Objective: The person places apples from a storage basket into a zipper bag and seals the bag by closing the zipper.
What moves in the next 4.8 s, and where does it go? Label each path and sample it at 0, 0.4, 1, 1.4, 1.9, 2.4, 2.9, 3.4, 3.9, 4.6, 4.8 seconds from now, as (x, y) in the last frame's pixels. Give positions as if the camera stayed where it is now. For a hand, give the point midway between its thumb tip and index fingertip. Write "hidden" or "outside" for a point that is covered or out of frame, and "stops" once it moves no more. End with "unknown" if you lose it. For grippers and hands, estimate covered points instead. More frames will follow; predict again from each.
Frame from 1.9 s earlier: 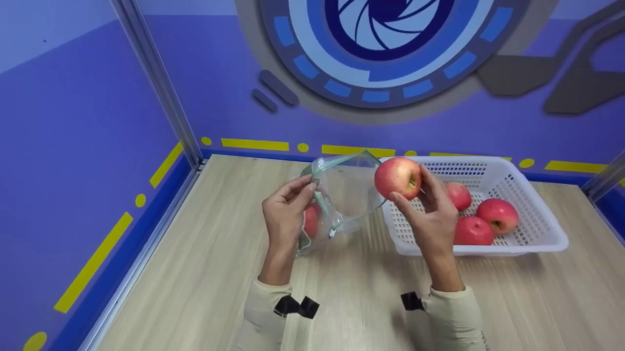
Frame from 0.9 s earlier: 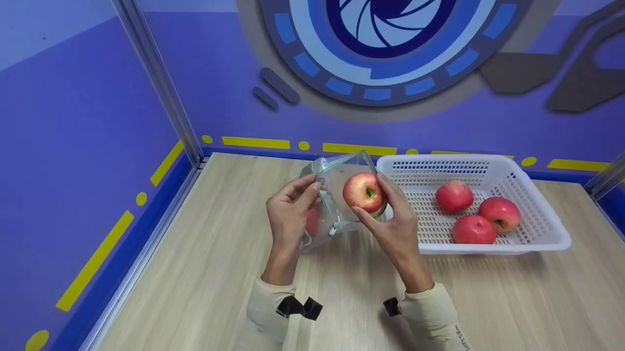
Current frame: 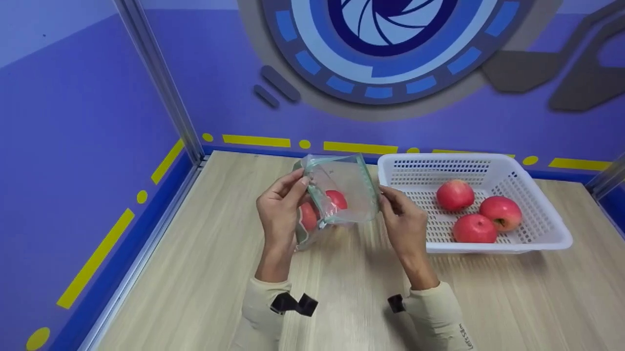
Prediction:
clear zipper bag with green trim: (336, 197) (336, 198) (334, 199) (341, 200) (349, 201) stops
red-yellow apple: (334, 203) (334, 203) (333, 212) (344, 214) stops
left hand: (307, 180) (309, 180) (296, 176) (308, 182) (322, 185) stops
right hand: (384, 196) (379, 201) (398, 191) (400, 193) (408, 195) (445, 181) (465, 182) (459, 187) (457, 189) (449, 196) (447, 195)

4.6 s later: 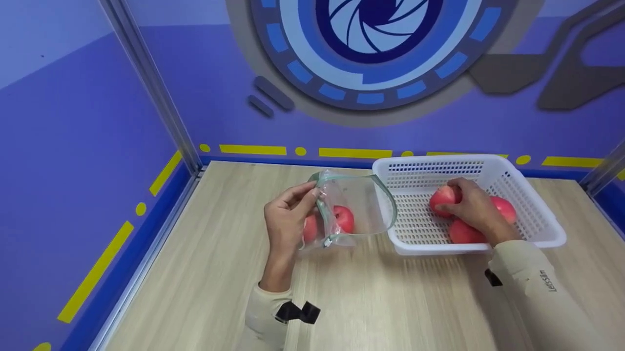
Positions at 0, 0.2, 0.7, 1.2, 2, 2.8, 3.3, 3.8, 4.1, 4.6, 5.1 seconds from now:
red apple with pale yellow top: (445, 201) (444, 201) (442, 202) (441, 193) (417, 184) (408, 186) (408, 186) (408, 185) (404, 183) (388, 190) (371, 198)
right hand: (444, 198) (442, 197) (440, 197) (443, 190) (427, 182) (418, 186) (418, 187) (419, 185) (416, 186) (399, 191) (379, 197)

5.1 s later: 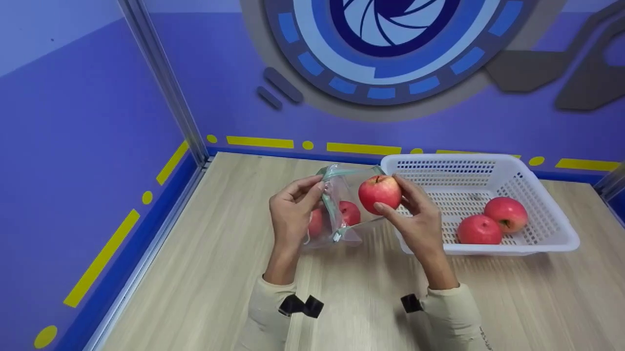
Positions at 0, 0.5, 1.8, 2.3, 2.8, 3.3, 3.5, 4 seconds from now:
clear zipper bag with green trim: (343, 205) (339, 204) (337, 203) (333, 193) (335, 192) (345, 199) stops
red-yellow apple: (347, 214) (347, 214) (347, 214) (331, 204) (337, 201) (345, 204) stops
red apple with pale yellow top: (380, 194) (362, 201) (351, 218) (326, 228) (331, 226) (336, 234) stops
left hand: (325, 186) (325, 186) (302, 178) (294, 176) (301, 179) (320, 184) stops
right hand: (388, 194) (369, 200) (386, 198) (385, 157) (379, 149) (394, 165) (402, 167) (426, 173)

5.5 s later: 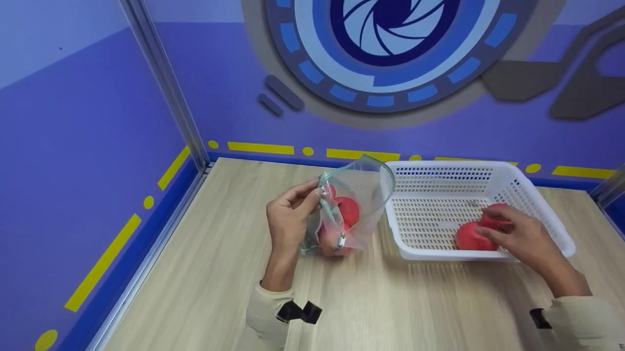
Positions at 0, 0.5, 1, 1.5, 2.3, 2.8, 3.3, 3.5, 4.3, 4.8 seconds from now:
red apple: (475, 237) (474, 237) (473, 236) (472, 236) (471, 233) (458, 221) (443, 210) (434, 209) (409, 200) (408, 198)
right hand: (480, 224) (479, 233) (475, 235) (473, 236) (472, 231) (462, 220) (450, 212) (442, 210) (422, 202) (421, 201)

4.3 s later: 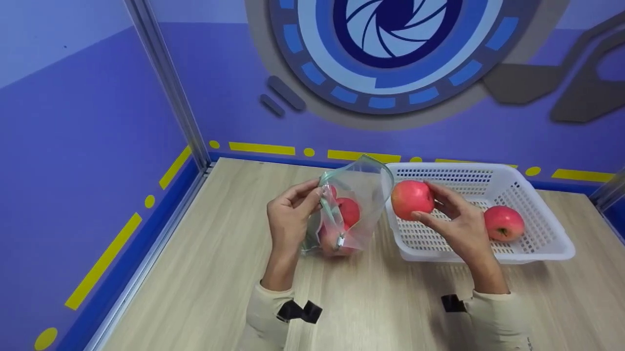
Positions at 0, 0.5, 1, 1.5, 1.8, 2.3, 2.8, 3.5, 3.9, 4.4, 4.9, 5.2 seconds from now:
clear zipper bag with green trim: (347, 206) (346, 206) (346, 205) (344, 205) (341, 206) (340, 208) (338, 208) (338, 210) (340, 211) (336, 211) (339, 189) (340, 197)
red apple with pale yellow top: (337, 240) (337, 240) (337, 240) (337, 240) (337, 240) (337, 240) (337, 240) (337, 240) (337, 240) (312, 236) hidden hidden
red apple: (412, 200) (411, 198) (409, 191) (400, 183) (388, 181) (367, 186) (350, 197) (342, 208) (348, 230) (341, 231) hidden hidden
left hand: (322, 190) (322, 190) (322, 190) (321, 189) (321, 190) (322, 190) (321, 189) (310, 186) (304, 183) (298, 182) (292, 180) (290, 180)
right hand: (424, 203) (422, 202) (422, 197) (414, 189) (402, 186) (381, 191) (360, 200) (355, 208) (384, 194) (384, 193) (392, 148) (387, 150)

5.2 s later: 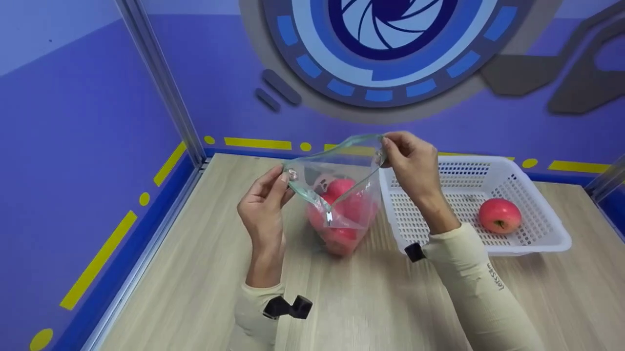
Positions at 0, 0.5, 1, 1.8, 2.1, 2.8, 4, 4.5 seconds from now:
clear zipper bag with green trim: (338, 192) (344, 199) (348, 199) stops
left hand: (287, 176) (297, 178) (305, 180) stops
right hand: (385, 144) (390, 159) (419, 171) (468, 176) (485, 185) (501, 210) (490, 218) (489, 218)

